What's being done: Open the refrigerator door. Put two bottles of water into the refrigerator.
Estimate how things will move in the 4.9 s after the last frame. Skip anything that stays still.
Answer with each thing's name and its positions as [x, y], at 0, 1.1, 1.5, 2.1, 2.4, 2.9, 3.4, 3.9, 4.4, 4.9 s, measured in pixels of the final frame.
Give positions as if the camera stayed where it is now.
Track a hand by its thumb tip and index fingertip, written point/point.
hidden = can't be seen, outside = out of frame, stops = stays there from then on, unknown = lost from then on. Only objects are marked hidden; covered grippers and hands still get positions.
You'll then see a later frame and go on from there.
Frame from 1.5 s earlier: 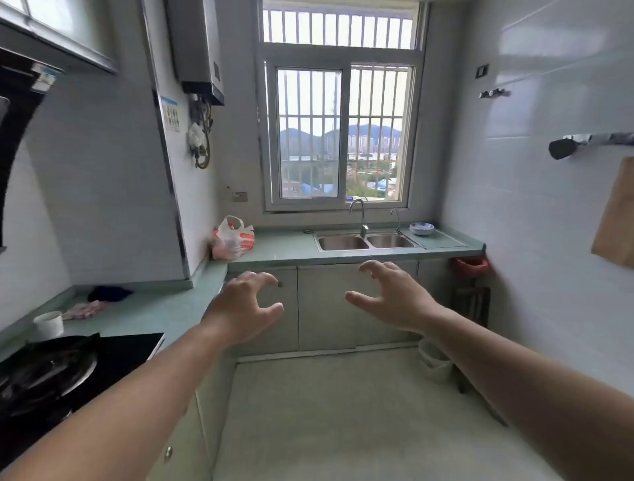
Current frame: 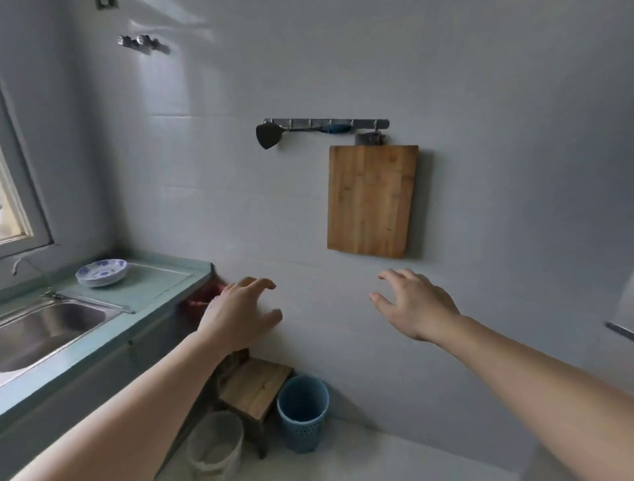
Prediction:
upper refrigerator door: [624, 303] [624, 303] outside outside outside outside outside hidden hidden hidden
left hand: [283, 305]/[277, 279] [552, 253]/[558, 243] outside [626, 271]/[629, 268] [631, 266]/outside outside outside unknown
right hand: [371, 289]/[378, 272] [598, 241]/[617, 229] outside outside [625, 229]/outside outside unknown

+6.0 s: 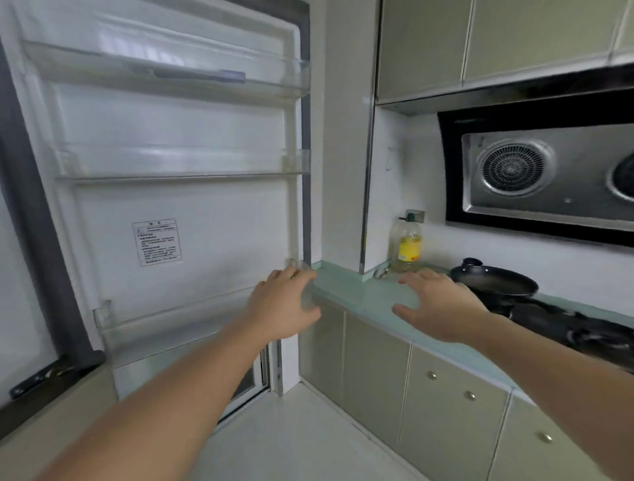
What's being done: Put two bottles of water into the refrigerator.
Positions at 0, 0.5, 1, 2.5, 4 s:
left hand: [319, 304]/[318, 269] [623, 408]/[628, 357] outside unknown
right hand: [391, 303]/[396, 273] outside unknown

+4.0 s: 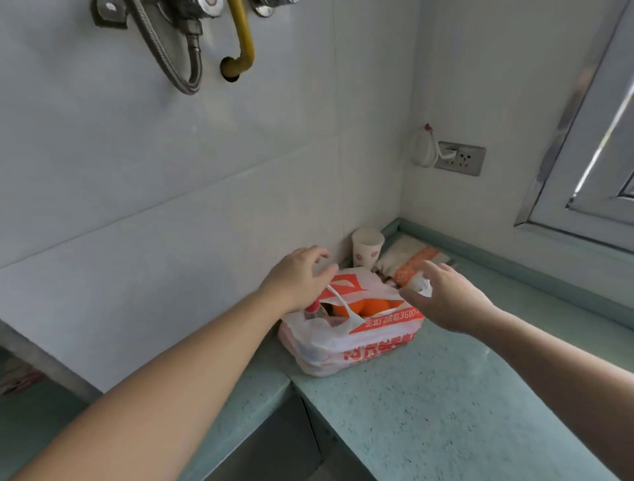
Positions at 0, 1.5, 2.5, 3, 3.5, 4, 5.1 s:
water bottle with red label: [315, 317] [333, 321] [344, 316] [350, 323] [402, 226] outside hidden
clear unlabeled water bottle: hidden [371, 334] [388, 317] [400, 316] [497, 240] hidden hidden
left hand: [336, 264]/[330, 254] [351, 319]/[345, 302] [358, 320]/[354, 303] [359, 338]/[352, 301] [424, 214]/[407, 183] outside unknown
right hand: [396, 287]/[411, 264] [394, 339]/[388, 320] [373, 297]/[382, 288] [376, 327]/[394, 297] [477, 215]/[499, 199] unknown

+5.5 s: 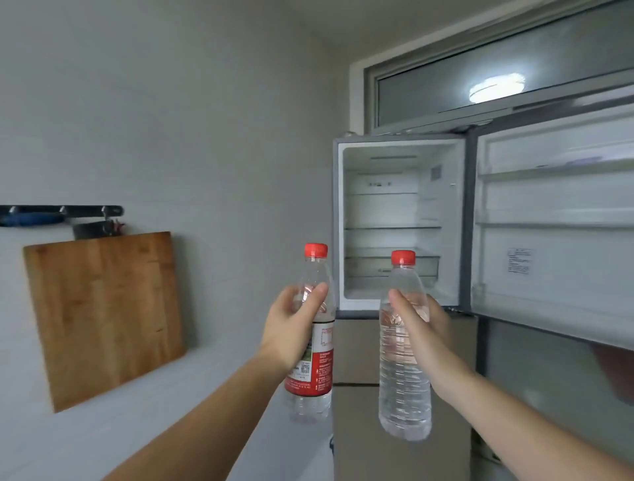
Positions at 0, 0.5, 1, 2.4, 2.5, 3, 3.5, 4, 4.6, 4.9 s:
water bottle with red label: [312, 337] [390, 301] [403, 284] [374, 202] [376, 203] [391, 204] [398, 204] stops
clear unlabeled water bottle: [405, 349] [455, 310] [463, 292] [404, 201] [403, 202] [406, 203] [415, 204] stops
left hand: [325, 286]/[323, 293] [403, 263]/[395, 265] [410, 254]/[407, 253] [385, 191]/[369, 186] [386, 193]/[370, 186] [398, 210]/[386, 193] [402, 209]/[393, 198] [403, 209]/[394, 204] [401, 209]/[395, 200] [395, 217]/[392, 209]
right hand: [391, 293]/[396, 300] [445, 267]/[445, 270] [455, 259]/[458, 264] [396, 186]/[404, 187] [395, 188]/[404, 188] [399, 209]/[405, 200] [409, 208]/[418, 204] [407, 208]/[416, 204] [405, 210]/[415, 201] [404, 217]/[411, 209]

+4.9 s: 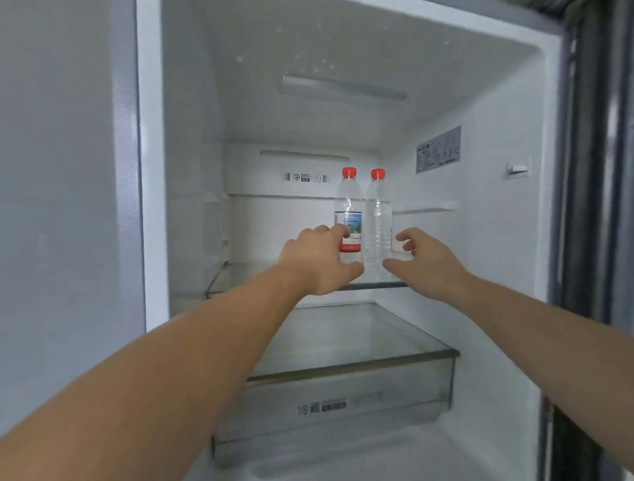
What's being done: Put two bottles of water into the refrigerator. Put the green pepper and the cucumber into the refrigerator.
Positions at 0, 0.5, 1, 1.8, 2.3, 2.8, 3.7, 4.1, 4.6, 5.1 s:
left hand: [360, 261]/[348, 233] [473, 348]/[452, 296] unknown
right hand: [383, 260]/[396, 235] [584, 354]/[589, 284] unknown

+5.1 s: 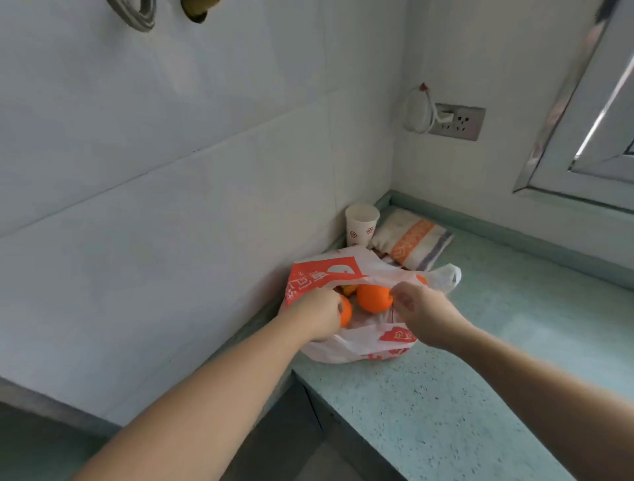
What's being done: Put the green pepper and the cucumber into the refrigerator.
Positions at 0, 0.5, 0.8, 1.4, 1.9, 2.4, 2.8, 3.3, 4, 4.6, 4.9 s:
green bell pepper: hidden hidden [328, 281] [320, 282] [319, 273] [320, 244] [339, 222] [416, 164] hidden hidden hidden
thin pale green cucumber: hidden hidden [350, 268] [335, 266] [352, 261] [367, 228] [416, 217] [527, 205] hidden hidden hidden
left hand: [333, 308]/[340, 311] [341, 309]/[343, 269] [331, 295]/[332, 252] [309, 297]/[320, 264] [316, 293]/[318, 259] [328, 264]/[317, 227] [348, 231]/[336, 200] [423, 160]/[414, 149] unknown
right hand: [400, 298]/[391, 296] [374, 289]/[366, 280] [370, 270]/[361, 245] [345, 280]/[336, 263] [356, 273]/[357, 262] [366, 226]/[366, 235] [418, 207]/[414, 233] [526, 178]/[501, 208] unknown

